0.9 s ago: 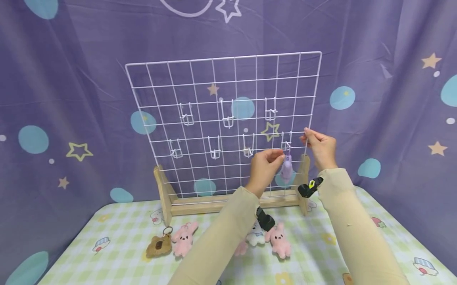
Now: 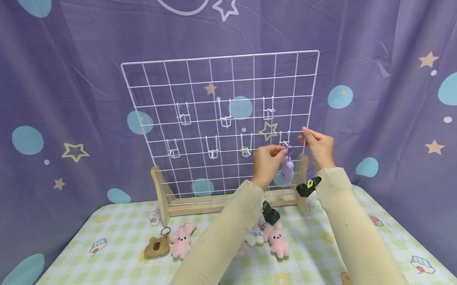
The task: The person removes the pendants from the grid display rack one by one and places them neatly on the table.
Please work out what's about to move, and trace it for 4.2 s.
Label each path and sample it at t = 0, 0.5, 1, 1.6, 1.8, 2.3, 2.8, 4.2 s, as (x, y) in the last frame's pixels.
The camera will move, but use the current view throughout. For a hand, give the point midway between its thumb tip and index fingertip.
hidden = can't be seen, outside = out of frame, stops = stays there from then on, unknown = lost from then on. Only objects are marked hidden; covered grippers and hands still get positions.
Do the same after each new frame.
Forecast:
purple plush bunny keychain: (288, 170) (287, 173) (283, 191) (289, 220) (292, 226) (301, 248) (302, 259) (299, 239)
left hand: (281, 150) (280, 151) (276, 168) (283, 196) (284, 203) (293, 223) (295, 234) (289, 214)

